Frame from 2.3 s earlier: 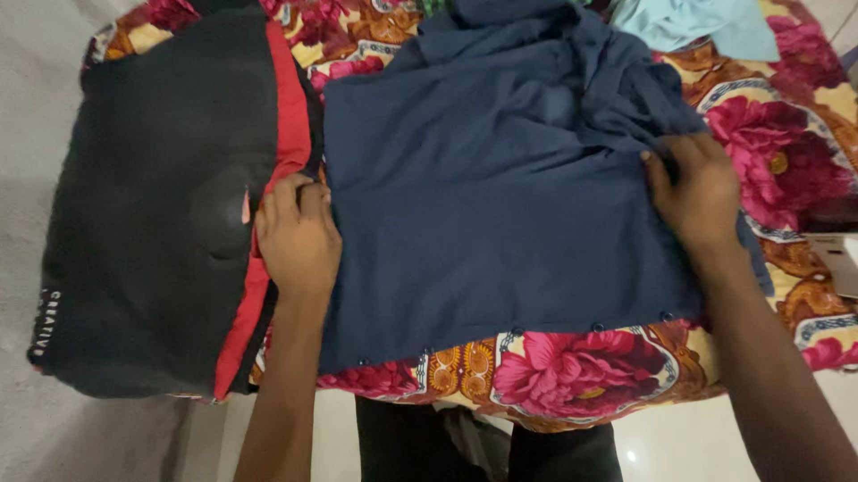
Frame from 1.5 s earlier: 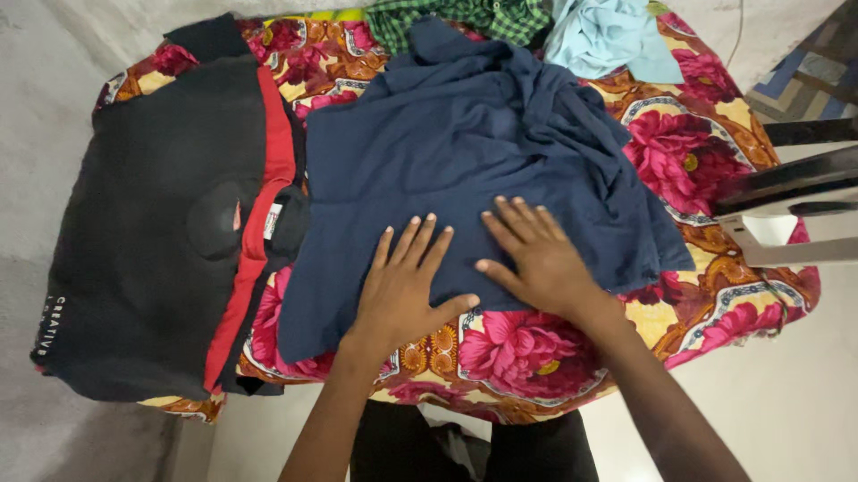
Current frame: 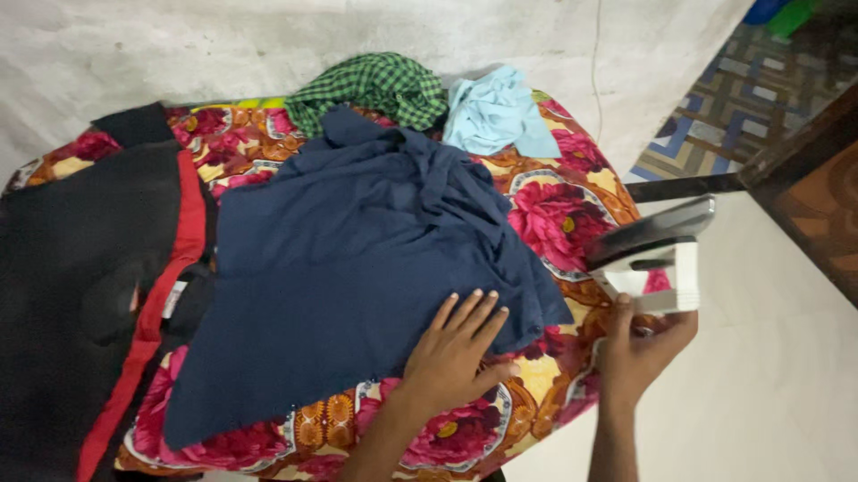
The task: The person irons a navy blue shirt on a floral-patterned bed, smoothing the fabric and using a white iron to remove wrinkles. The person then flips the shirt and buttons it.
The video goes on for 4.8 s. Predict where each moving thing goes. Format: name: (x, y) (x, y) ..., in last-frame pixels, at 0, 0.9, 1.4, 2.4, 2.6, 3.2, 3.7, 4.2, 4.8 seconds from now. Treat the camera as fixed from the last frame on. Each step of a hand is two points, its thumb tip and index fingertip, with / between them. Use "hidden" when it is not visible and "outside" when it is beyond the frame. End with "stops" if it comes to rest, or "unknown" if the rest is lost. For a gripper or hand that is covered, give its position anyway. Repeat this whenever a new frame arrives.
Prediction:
white clothes iron: (653, 257) (417, 310) (378, 300) (333, 302) (336, 302) (307, 305) (303, 320) (296, 295) (268, 357)
left hand: (515, 370)/(500, 310) (263, 327)/(229, 282) (244, 310)/(213, 276) (228, 264)/(213, 266) (226, 264)/(214, 267) (226, 263)/(215, 267) (227, 263)/(218, 263) stops
right hand: (625, 306)/(673, 301) (408, 292)/(449, 283) (359, 282)/(403, 271) (309, 294)/(354, 272) (309, 291)/(352, 271) (271, 288)/(321, 272) (265, 306)/(318, 290) (253, 262)/(315, 262) (231, 350)/(291, 324)

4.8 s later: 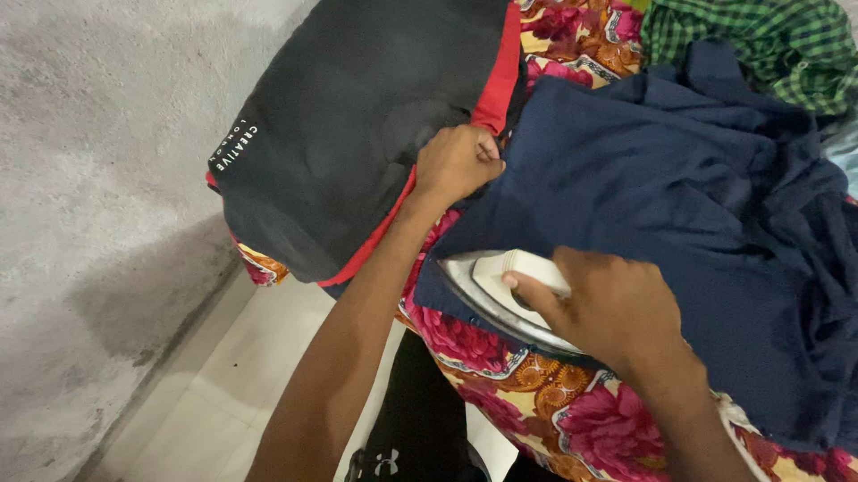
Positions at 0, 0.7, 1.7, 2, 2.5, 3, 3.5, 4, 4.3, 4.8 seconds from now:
white clothes iron: (516, 299) (508, 309) (586, 283) (607, 291) (695, 331) (754, 363) (785, 381) (804, 389) (842, 404) (682, 359)
left hand: (500, 166)/(494, 159) (436, 253)/(446, 233) (502, 240)/(518, 210) (516, 240)/(527, 204) (520, 239)/(530, 204) (522, 238)/(533, 205) (522, 237)/(533, 204) (519, 236)/(529, 204) (530, 250)/(542, 223) (659, 436)/(689, 373)
right hand: (511, 280)/(571, 290) (500, 298)/(562, 296) (594, 241)/(643, 280) (617, 244)/(661, 284) (716, 288)/(764, 337) (784, 317)/(828, 380) (822, 332)/outside outside/(857, 406) outside (685, 377)/(653, 354)

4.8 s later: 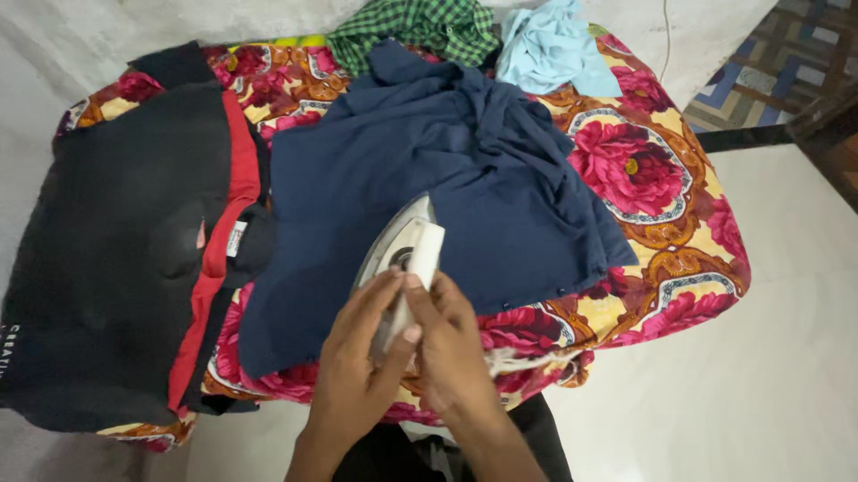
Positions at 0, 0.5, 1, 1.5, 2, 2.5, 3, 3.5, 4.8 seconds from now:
white clothes iron: (401, 268) (419, 274) (439, 265) (486, 261) (504, 257) (489, 259) (513, 240) (473, 260) (467, 237)
left hand: (408, 327)/(396, 275) (397, 297)/(382, 264) (411, 282)/(406, 247) (451, 260)/(459, 233) (470, 254)/(484, 225) (471, 260)/(471, 232) (518, 232)/(512, 205) (480, 248)/(471, 222) (474, 222)/(459, 204)
right hand: (416, 277)/(401, 276) (429, 291)/(431, 257) (605, 250)/(603, 217) (607, 252)/(600, 221) (613, 248)/(605, 223) (612, 249)/(602, 223) (607, 249)/(604, 225) (573, 194)/(583, 189) (571, 175)/(578, 170)

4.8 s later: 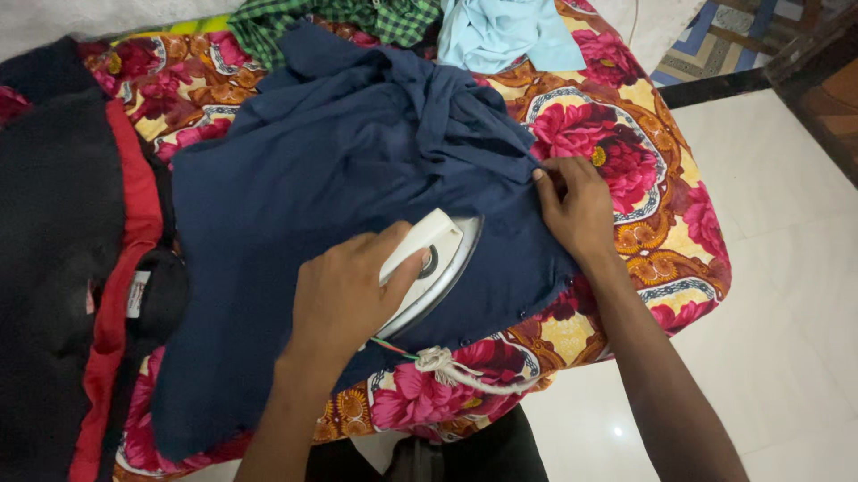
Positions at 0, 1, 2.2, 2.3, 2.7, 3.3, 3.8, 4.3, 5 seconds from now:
white clothes iron: (416, 270) (425, 280) (414, 313) (418, 307) (443, 292) (441, 293) (453, 281) (478, 268) (454, 260)
left hand: (422, 253)/(404, 230) (426, 270)/(421, 238) (413, 308)/(414, 278) (419, 302)/(420, 272) (449, 288)/(450, 262) (450, 289)/(451, 267) (461, 275)/(462, 255) (499, 264)/(449, 246) (466, 254)/(422, 237)
right hand: (537, 173)/(545, 165) (532, 172)/(541, 168) (536, 176)/(547, 171) (550, 183)/(561, 177) (557, 273)/(582, 253) (570, 274)/(582, 263) (567, 277)/(576, 264) (567, 273)/(571, 261) (572, 267)/(575, 258)

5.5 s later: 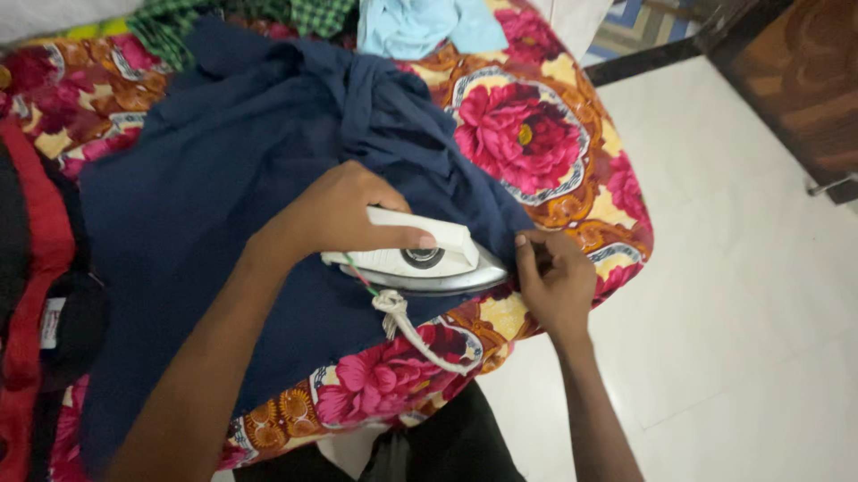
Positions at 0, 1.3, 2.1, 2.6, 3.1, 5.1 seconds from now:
navy blue shirt: (275, 201) (275, 201) (275, 201) (275, 201) (275, 201) (481, 186)
white clothes iron: (416, 254) (606, 102) (590, 146) (514, 178) stops
left hand: (424, 245)/(392, 229) (604, 184)/(589, 138) (586, 222)/(584, 184) (420, 287)/(401, 246) (85, 391)/(7, 390) (262, 149)/(281, 139)
right hand: (523, 238)/(528, 235) (568, 237)/(575, 231) (586, 253)/(590, 242) (498, 283)/(511, 266) (320, 300)/(320, 287) (746, 204)/(755, 170)

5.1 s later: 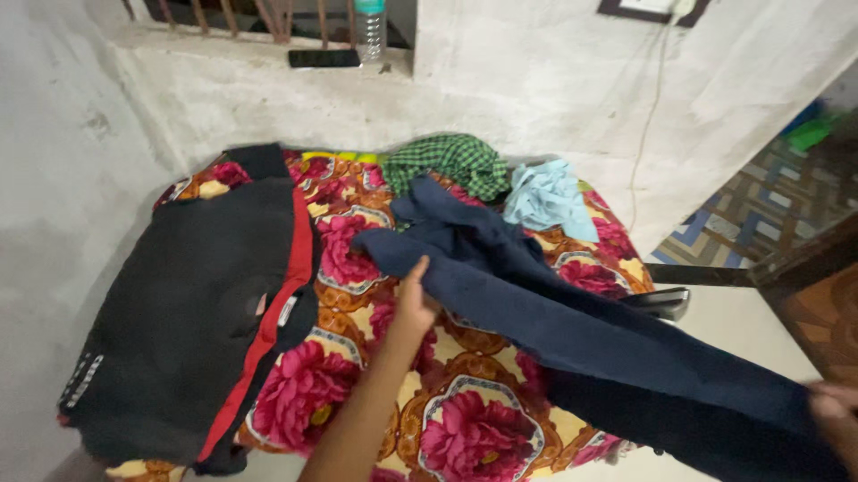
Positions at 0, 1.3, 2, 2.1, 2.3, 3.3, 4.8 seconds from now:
navy blue shirt: (576, 328) (419, 297) (435, 205) (418, 228) (394, 290) (412, 322) (400, 323)
left hand: (428, 257)/(437, 254) (213, 214)/(209, 195) (249, 191)/(240, 184) (248, 221)/(242, 213) (239, 326)/(234, 309) (230, 421)/(234, 430) (304, 455)/(310, 476)
right hand: (788, 388)/(795, 370) (589, 242)/(584, 232) (621, 249)/(639, 211) (626, 278)/(630, 240) (613, 361)/(596, 330) (648, 444)/(638, 402) (540, 447)/(537, 432)

